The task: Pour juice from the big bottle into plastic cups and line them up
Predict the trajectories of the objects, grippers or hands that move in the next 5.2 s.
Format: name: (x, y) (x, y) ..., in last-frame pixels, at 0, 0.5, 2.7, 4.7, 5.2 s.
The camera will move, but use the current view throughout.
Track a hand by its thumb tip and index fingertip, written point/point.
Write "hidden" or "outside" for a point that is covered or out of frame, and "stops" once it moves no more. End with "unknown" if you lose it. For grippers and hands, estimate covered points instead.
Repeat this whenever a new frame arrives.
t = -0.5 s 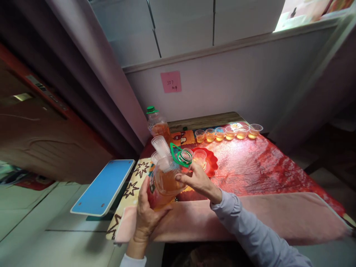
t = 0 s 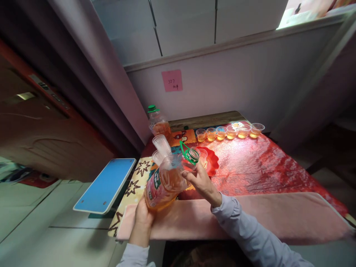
left hand: (147, 184)/(152, 178) (144, 187)/(150, 178) (138, 187)/(144, 180) (138, 184)/(141, 178) (140, 184)/(144, 177)
right hand: (181, 172)/(182, 159) (185, 161)/(184, 151) (192, 160)/(184, 158) unknown

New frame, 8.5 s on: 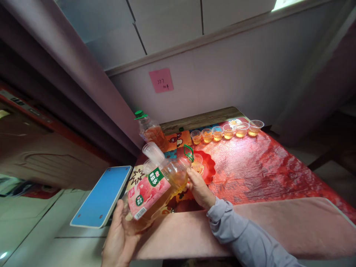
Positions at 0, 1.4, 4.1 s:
right hand: (186, 168)/(179, 168) (186, 167)/(178, 168) (170, 183)/(173, 175)

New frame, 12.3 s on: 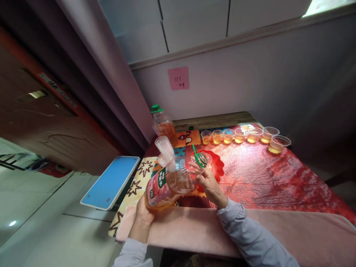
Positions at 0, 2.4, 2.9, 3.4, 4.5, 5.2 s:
large open juice bottle with green handle and pink label: (171, 184) (163, 186) (163, 186) (164, 185) (165, 183) (166, 181)
left hand: (152, 187)/(154, 185) (138, 191)/(141, 181) (139, 189)/(141, 179) (140, 187)/(142, 178) (141, 185)/(144, 177) (142, 183)/(145, 174)
right hand: (196, 175)/(188, 168) (195, 165)/(184, 166) unknown

